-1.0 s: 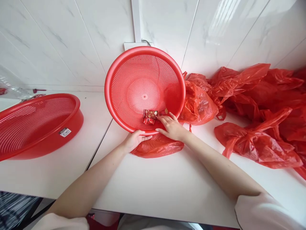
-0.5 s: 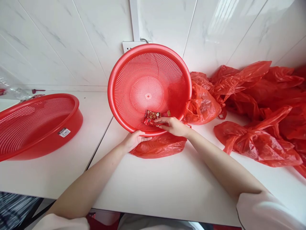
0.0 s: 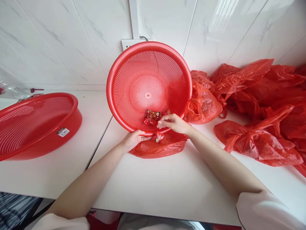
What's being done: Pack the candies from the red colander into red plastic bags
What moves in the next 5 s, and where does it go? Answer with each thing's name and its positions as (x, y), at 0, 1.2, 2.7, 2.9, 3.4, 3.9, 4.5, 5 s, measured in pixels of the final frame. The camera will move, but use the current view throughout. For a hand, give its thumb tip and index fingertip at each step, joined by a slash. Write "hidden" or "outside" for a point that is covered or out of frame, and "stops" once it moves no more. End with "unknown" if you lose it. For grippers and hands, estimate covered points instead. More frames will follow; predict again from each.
red candy packet with white logo: (150, 121) (150, 129) (156, 120) (156, 122) (155, 124) (155, 125) (158, 136) (158, 136)
small red and gold candy packet: (165, 113) (165, 113) (165, 113) (165, 113) (165, 113) (165, 113) (164, 113) (164, 120)
left hand: (145, 132)/(151, 127) (146, 132)/(152, 128) (145, 126)/(150, 121) (145, 125)/(151, 122) (146, 126)/(151, 123) (146, 125)/(152, 123) (147, 129)/(150, 125) (149, 130)/(151, 127)
right hand: (159, 124)/(157, 125) (154, 134)/(148, 128) (157, 123)/(156, 121) (156, 126)/(156, 124) (156, 128)/(155, 124) (156, 127)/(154, 124) (167, 116)/(163, 117) (164, 122)/(162, 115)

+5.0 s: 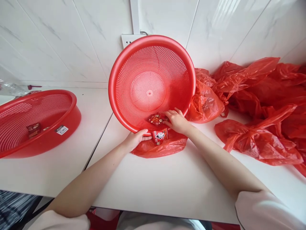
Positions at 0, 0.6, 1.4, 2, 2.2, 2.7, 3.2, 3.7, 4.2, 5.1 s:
red plastic colander: (151, 86) (135, 61) (126, 64) (132, 67) (150, 70) (133, 67) (143, 70) (177, 72) (162, 76) (152, 75)
small red and gold candy packet: (165, 119) (160, 116) (150, 130) (141, 142) stops
dark red patterned candy packet: (155, 119) (155, 119) (155, 119) (155, 119) (153, 117) (158, 120) (151, 114) (160, 125) (160, 114) (163, 106)
left hand: (149, 129)/(151, 126) (140, 123)/(140, 114) (136, 121)/(135, 120) (140, 123)/(140, 115) (146, 128)/(146, 116) (140, 122)/(143, 120) (144, 125)/(145, 116) (153, 136)/(155, 129) (150, 131)/(152, 127) (146, 127)/(148, 122)

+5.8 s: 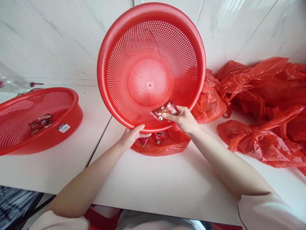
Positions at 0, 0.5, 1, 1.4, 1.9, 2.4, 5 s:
red plastic colander: (151, 70) (133, 65) (153, 67) (157, 74) (148, 71) (139, 67) (27, 120)
dark red patterned candy packet: (165, 111) (170, 131) stops
small red-wrapped candy: (153, 106) (153, 106) (153, 106) (163, 125) (164, 125) (161, 143) (161, 143)
left hand: (145, 125)/(147, 117) (140, 120)/(140, 118) (148, 126)/(148, 115) (148, 127)/(150, 116) (145, 124)/(146, 119) (130, 117)/(133, 118) unknown
right hand: (163, 115)/(160, 111) (171, 127)/(175, 129) (169, 119)/(166, 118) (165, 128)/(156, 125) (163, 121)/(161, 120) (172, 118)/(166, 108) (72, 140)/(64, 119)

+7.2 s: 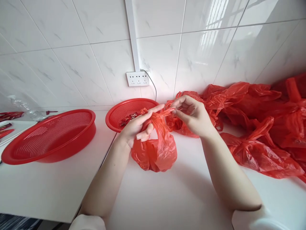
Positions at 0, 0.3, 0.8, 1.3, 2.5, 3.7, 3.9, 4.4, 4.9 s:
red plastic bag: (155, 144) (149, 139) (152, 143) (156, 127) (152, 126) (157, 138) (163, 142) (152, 137) (154, 136)
left hand: (153, 112)/(164, 111) (147, 109)/(155, 110) (157, 125)/(158, 114) (154, 110)/(156, 113) (137, 111)/(138, 116) (162, 129)/(159, 113) (168, 137)/(168, 125) (153, 113)/(158, 115) (152, 113)/(161, 112)
right hand: (172, 111)/(173, 108) (175, 129)/(173, 127) (158, 137)/(151, 124) (161, 114)/(158, 110) (153, 132)/(153, 130) (168, 119)/(164, 120) (160, 122)/(155, 121) (170, 120)/(171, 127) (176, 135)/(170, 137)

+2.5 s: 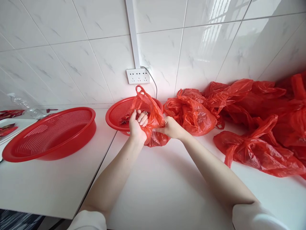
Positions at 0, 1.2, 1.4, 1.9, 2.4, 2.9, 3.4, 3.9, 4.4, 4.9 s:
red plastic bag: (152, 124) (157, 136) (163, 140) (152, 135) (154, 134) (156, 132) (157, 131) (155, 135) (160, 136) (163, 128)
left hand: (137, 109)/(139, 114) (162, 127)/(160, 111) (169, 136)/(169, 123) (153, 110)/(158, 113) (153, 111)/(161, 110) (158, 129)/(163, 114) (160, 124)/(162, 119) (157, 115)/(157, 114) (159, 122)/(162, 121) (145, 106)/(152, 107)
right hand: (154, 130)/(153, 128) (169, 117)/(165, 118) (160, 120)/(156, 119) (171, 118)/(172, 125) (177, 133)/(171, 135) (165, 128)/(157, 107) (159, 124)/(158, 123) (161, 118)/(159, 124) (168, 112)/(171, 111) (186, 111)/(182, 106)

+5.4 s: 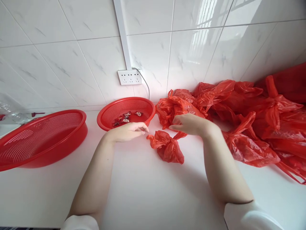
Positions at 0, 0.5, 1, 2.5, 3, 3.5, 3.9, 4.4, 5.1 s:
red plastic bag: (168, 147) (188, 132) (280, 111) hidden hidden hidden hidden hidden hidden
red plastic bag: hidden hidden hidden (165, 128) (158, 154) (154, 156) (151, 136) (147, 140) (154, 154)
left hand: (147, 134)/(149, 135) (147, 130)/(146, 131) (146, 129)/(146, 132) (140, 119)/(145, 123) (153, 131)/(158, 133) (150, 139)/(147, 143) (129, 111)/(127, 117) (153, 157)/(159, 160) (140, 161)/(154, 154)
right hand: (171, 130)/(176, 128) (193, 127)/(185, 122) (268, 108)/(276, 101) (178, 142)/(159, 132) (174, 165)/(168, 164) (163, 134)/(171, 143) (165, 149)/(168, 152) (170, 152)/(167, 158) (160, 151)/(154, 139)

